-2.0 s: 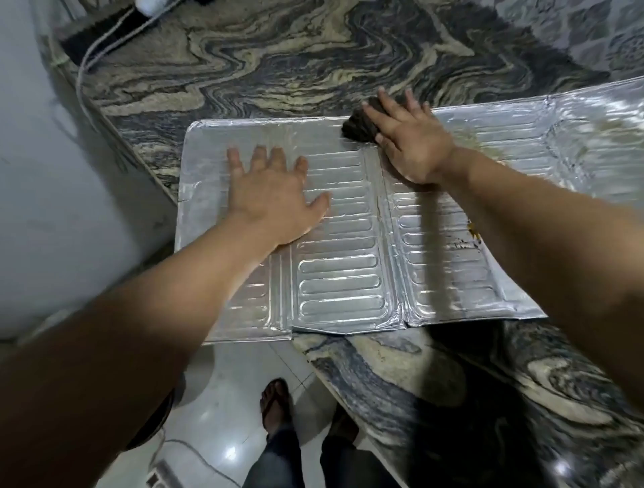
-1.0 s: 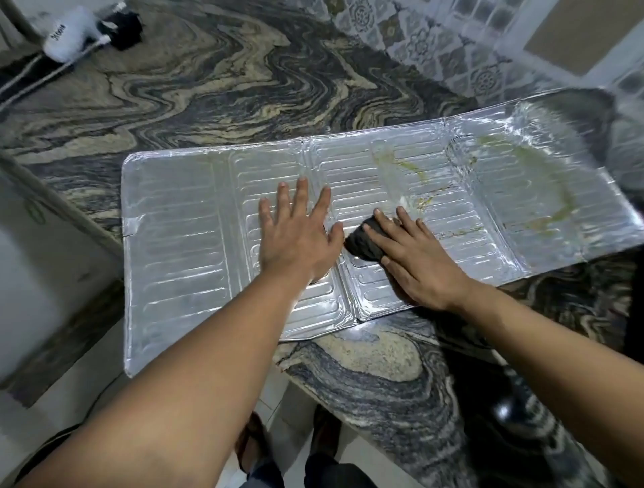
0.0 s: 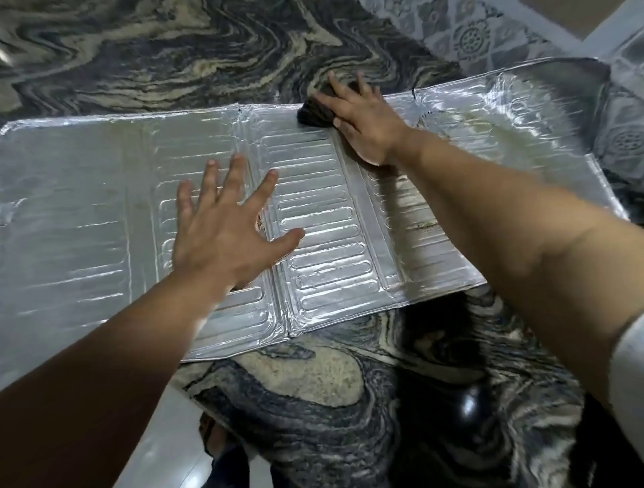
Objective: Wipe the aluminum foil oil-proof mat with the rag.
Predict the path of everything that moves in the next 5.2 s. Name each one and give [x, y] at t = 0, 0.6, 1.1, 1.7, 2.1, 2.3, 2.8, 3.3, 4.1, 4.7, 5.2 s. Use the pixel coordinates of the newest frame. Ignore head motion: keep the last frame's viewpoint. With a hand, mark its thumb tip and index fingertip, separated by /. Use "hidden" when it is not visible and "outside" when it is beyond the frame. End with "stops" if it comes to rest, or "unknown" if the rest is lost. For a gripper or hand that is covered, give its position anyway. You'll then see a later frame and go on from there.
dark rag: [321, 109] [384, 217] [402, 245] [435, 241] [445, 234] [442, 214] [429, 107] [457, 138] [523, 227] [495, 137] [465, 112]
left hand: [302, 227]/[271, 164] [303, 229]/[272, 167] [308, 212]/[283, 162] [383, 224]/[373, 177] [383, 224]/[372, 177] [384, 224]/[377, 178] [386, 223]/[382, 177] [386, 225]/[379, 178] [383, 226]/[379, 179] [387, 226]/[388, 178] [388, 227]/[389, 178]
right hand: [339, 117]/[319, 89] [400, 234]/[380, 201] [415, 267]/[399, 229] [458, 253]/[438, 203] [418, 228]/[468, 203] [415, 211]/[457, 178] [406, 108]/[429, 80] [440, 141]/[459, 115] [499, 224]/[542, 201] [476, 139]/[501, 110] [452, 118]/[463, 91]

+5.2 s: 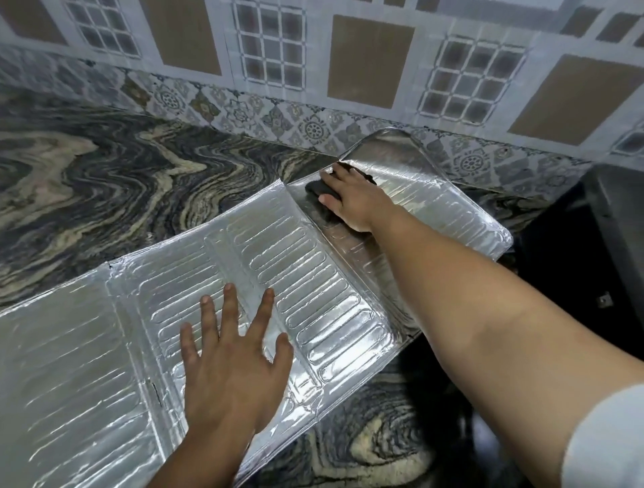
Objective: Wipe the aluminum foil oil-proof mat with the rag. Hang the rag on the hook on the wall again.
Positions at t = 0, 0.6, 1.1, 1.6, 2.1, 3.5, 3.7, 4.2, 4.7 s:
dark rag: [332, 187] [425, 220] [435, 277] hidden hidden hidden hidden hidden hidden
left hand: [283, 333]/[267, 284] [282, 332]/[264, 284] [277, 330]/[267, 309] [341, 285]/[344, 237] [252, 325]/[294, 329] [448, 130]/[544, 113] outside outside outside
right hand: [322, 197]/[324, 171] [412, 212]/[422, 198] [420, 260]/[424, 248] [354, 288]/[362, 261] [289, 395]/[293, 330] outside/[564, 132] outside outside outside

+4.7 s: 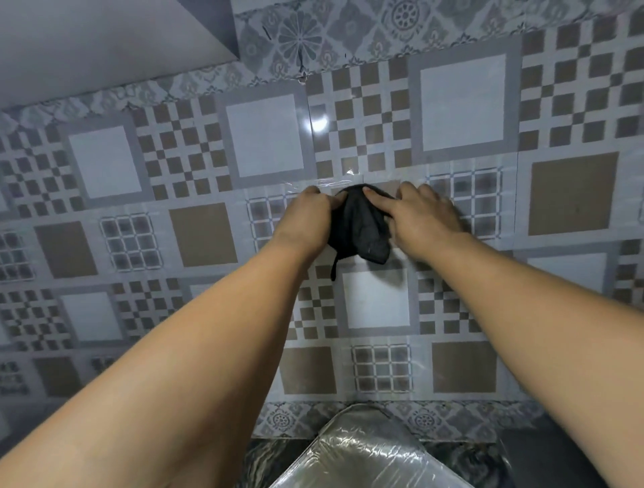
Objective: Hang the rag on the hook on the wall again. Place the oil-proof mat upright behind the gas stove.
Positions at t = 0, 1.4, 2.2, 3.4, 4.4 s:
aluminum foil oil-proof mat: [362, 458] [362, 458] outside outside [198, 418]
left hand: [341, 208]/[348, 193] outside outside outside outside
right hand: [380, 217]/[365, 182] outside outside [292, 418]/[276, 402] [371, 303]/[332, 282]

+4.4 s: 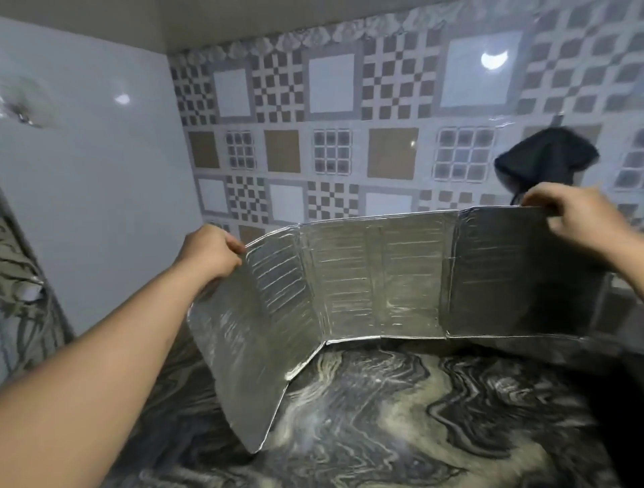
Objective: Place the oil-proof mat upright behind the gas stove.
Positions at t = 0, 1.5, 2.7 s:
aluminum foil oil-proof mat: [377, 279] outside outside
left hand: [237, 260]/[245, 247] [523, 275]/[517, 266] outside
right hand: [551, 223]/[522, 201] outside outside

